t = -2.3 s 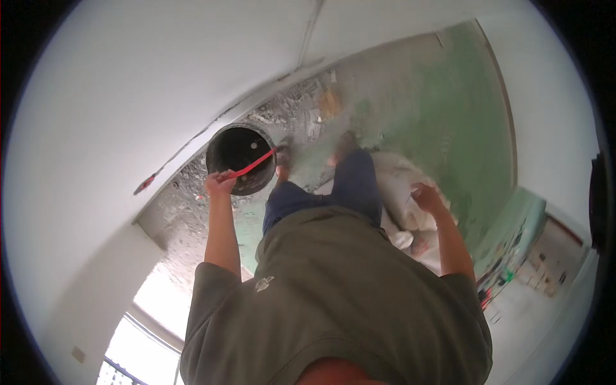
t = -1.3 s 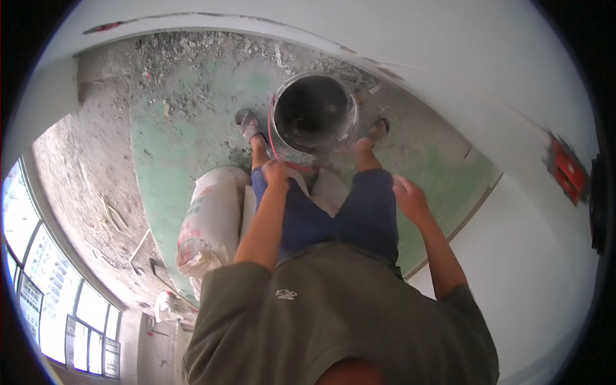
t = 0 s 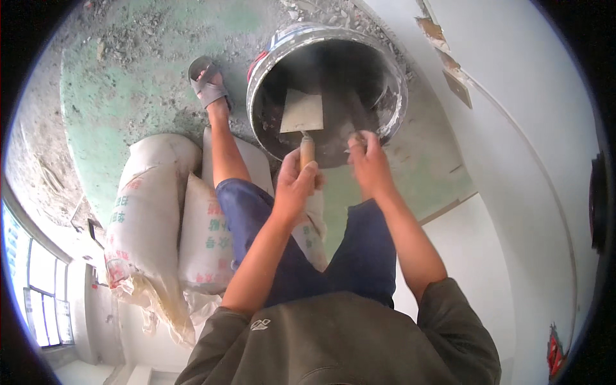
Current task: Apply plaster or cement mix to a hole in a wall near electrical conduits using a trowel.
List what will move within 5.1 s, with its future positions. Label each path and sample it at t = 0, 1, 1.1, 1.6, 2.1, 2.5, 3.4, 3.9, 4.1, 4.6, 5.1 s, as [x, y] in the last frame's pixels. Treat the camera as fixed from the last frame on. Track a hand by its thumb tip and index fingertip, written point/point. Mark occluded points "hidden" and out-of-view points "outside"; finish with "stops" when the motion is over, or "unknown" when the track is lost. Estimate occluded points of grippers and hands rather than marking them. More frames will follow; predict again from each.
wide gray trowel with wooden handle: [357, 120] [318, 143] [320, 146] [287, 153] [233, 174] [221, 181] [345, 121] [317, 125] [315, 129] [362, 124] [410, 65]
narrow trowel with beige-stained blade: [303, 114] [363, 92] [353, 88] [342, 97] [331, 107] [322, 116] [401, 194] [397, 175] [360, 164] [441, 128] [487, 128]
left hand: [313, 165]/[307, 150] [317, 156]/[317, 156] [316, 166]/[315, 165] [282, 204]/[276, 203] [261, 208]/[263, 214] [256, 198]/[264, 195] [359, 157]/[358, 146] [331, 165]/[334, 155] [333, 179]/[336, 172] [390, 159]/[389, 151] [424, 103]/[424, 95]
right hand: [351, 141]/[356, 137] [351, 130]/[361, 129] [347, 115]/[360, 111] [344, 91]/[345, 90] [333, 95]/[331, 89] [344, 142]/[347, 128] [386, 242]/[401, 219] [414, 216]/[387, 204] [394, 197]/[368, 193] [446, 176]/[437, 165] [459, 161]/[462, 146]

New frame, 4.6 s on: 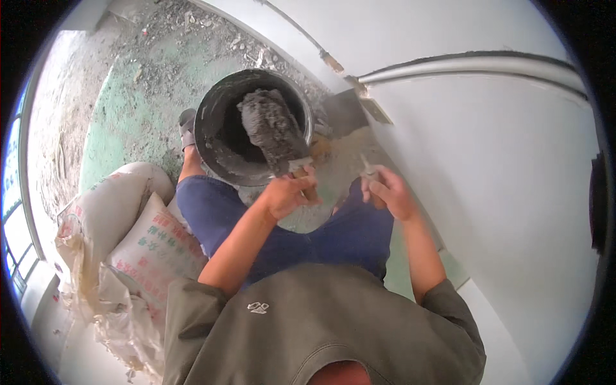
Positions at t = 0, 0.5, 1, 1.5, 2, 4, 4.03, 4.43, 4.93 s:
wide gray trowel with wooden handle: [279, 141] [336, 104] [326, 90] [347, 83] [347, 87] [334, 73] [331, 73] [327, 71] [333, 75]
narrow trowel with beige-stained blade: [351, 133] [416, 134] [365, 134] [358, 118] [363, 120] [363, 101] [361, 100] [338, 88] [362, 89]
left hand: [311, 178]/[310, 171] [359, 142]/[358, 134] [356, 113]/[355, 111] [363, 109]/[362, 107] [366, 107]/[366, 99] [354, 104]/[348, 97] [352, 104]/[346, 96] [351, 99]/[356, 97] [351, 102]/[345, 95]
right hand: [371, 183]/[363, 179] [399, 183]/[400, 168] [370, 181]/[368, 163] [360, 157]/[357, 141] [364, 126]/[365, 124] [354, 139]/[351, 124] [352, 139]/[349, 123] [332, 123]/[327, 108] [350, 126]/[349, 112]

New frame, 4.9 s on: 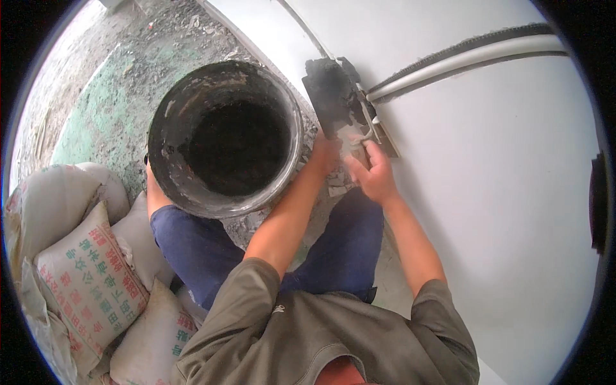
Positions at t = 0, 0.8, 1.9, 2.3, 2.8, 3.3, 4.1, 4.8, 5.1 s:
wide gray trowel with wooden handle: [330, 103] [330, 100] [223, 136] [206, 137] [205, 137] [205, 140] [184, 132] [183, 148] [189, 152]
narrow trowel with beige-stained blade: [367, 114] [370, 133] [338, 151] [337, 158] [313, 146] [277, 177] [363, 161] [352, 165] [343, 157]
left hand: [347, 138]/[340, 129] [341, 139]/[337, 128] [230, 168]/[231, 178] [203, 168]/[187, 165] [189, 184]/[207, 182] [191, 197]/[208, 197] [184, 183]/[168, 177] [174, 182]/[174, 181] [173, 191]/[196, 189]
right hand: [347, 159]/[347, 142] [356, 188]/[359, 170] [341, 196]/[341, 181] [345, 195]/[347, 181] [339, 217]/[321, 200] [338, 195]/[318, 214] [372, 200]/[377, 187] [365, 189]/[369, 179] [362, 209]/[363, 193]

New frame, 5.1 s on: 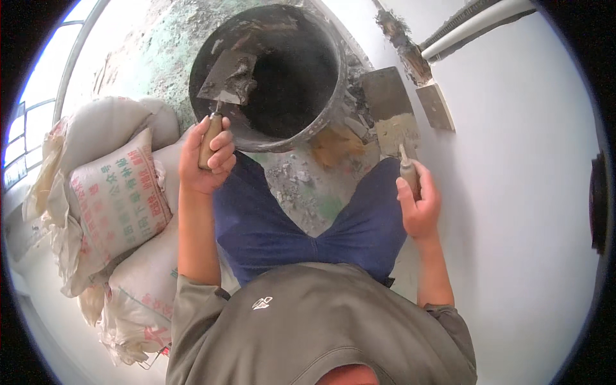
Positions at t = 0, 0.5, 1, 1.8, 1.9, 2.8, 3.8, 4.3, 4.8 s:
wide gray trowel with wooden handle: [226, 85] [224, 82] [208, 89] [346, 115] [349, 113] [347, 113] [348, 113] [351, 115] [357, 120]
narrow trowel with beige-stained blade: [393, 117] [292, 95] [294, 69] [402, 116] [396, 109] [385, 103] [386, 118] [395, 117] [389, 108]
left hand: [205, 119]/[227, 119] [223, 121]/[237, 124] [205, 130]/[218, 128] [350, 137]/[344, 139] [347, 130]/[341, 132] [358, 132]/[344, 124] [356, 134]/[340, 127] [358, 137]/[341, 132] [360, 135]/[340, 126]
right hand: [401, 180]/[408, 163] [319, 178]/[326, 139] [309, 146]/[319, 111] [409, 158]/[416, 143] [402, 149]/[409, 135] [383, 131]/[389, 118] [389, 145]/[391, 149] [397, 155]/[400, 147] [386, 136]/[393, 129]

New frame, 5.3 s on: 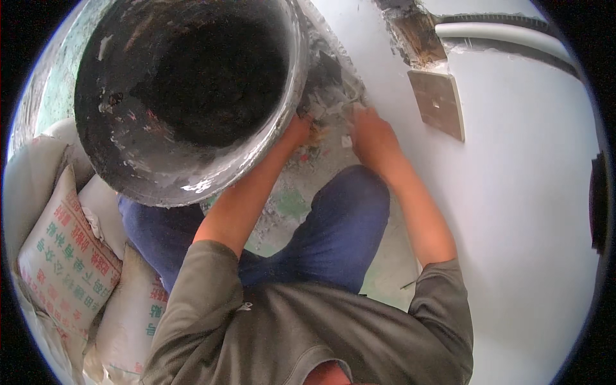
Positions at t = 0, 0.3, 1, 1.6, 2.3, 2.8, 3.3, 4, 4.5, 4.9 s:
wide gray trowel with wooden handle: [310, 96] [296, 93] [305, 93] [312, 87] [351, 58] [368, 53] [377, 46] [386, 48] [386, 55] [394, 57]
narrow trowel with beige-stained blade: [350, 87] [343, 85] [349, 87] [342, 90] [413, 96] [473, 107] [470, 103] [511, 65] outside [442, 33]
left hand: [314, 112]/[288, 103] [308, 118]/[290, 105] [308, 116]/[283, 97] [316, 114]/[295, 98] [375, 121]/[375, 123] [396, 112]/[393, 115] [398, 111]/[383, 96] [394, 105]/[377, 84] [394, 107]/[381, 86] [394, 111]/[382, 92]
right hand: [352, 129]/[358, 115] [355, 122]/[362, 116] [352, 116]/[363, 115] [337, 132]/[342, 123] [391, 201]/[420, 165] [455, 222]/[485, 186] [506, 199]/[510, 161] [564, 209]/[566, 145] [493, 105]/[482, 50] [528, 98]/[506, 76]

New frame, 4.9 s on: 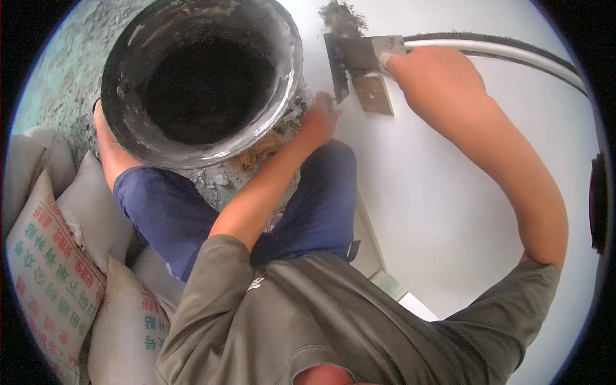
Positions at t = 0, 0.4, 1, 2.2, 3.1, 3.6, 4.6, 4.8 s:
narrow trowel with beige-stained blade: [373, 53] [387, 40] [368, 51] [380, 57] [375, 52] [390, 46] [371, 58] [371, 58]
left hand: [337, 110]/[327, 97] [341, 113]/[329, 100] [359, 115]/[342, 103] [347, 112]/[335, 99] [339, 112]/[329, 100] [342, 114]/[332, 102] [336, 112]/[327, 98] [333, 111]/[323, 97]
right hand: [419, 74]/[407, 68] [447, 80]/[427, 56] [406, 70]/[405, 69] [423, 84]/[418, 78] [422, 82]/[396, 62] [448, 94]/[419, 64] [414, 89]/[390, 74] [424, 83]/[394, 72]

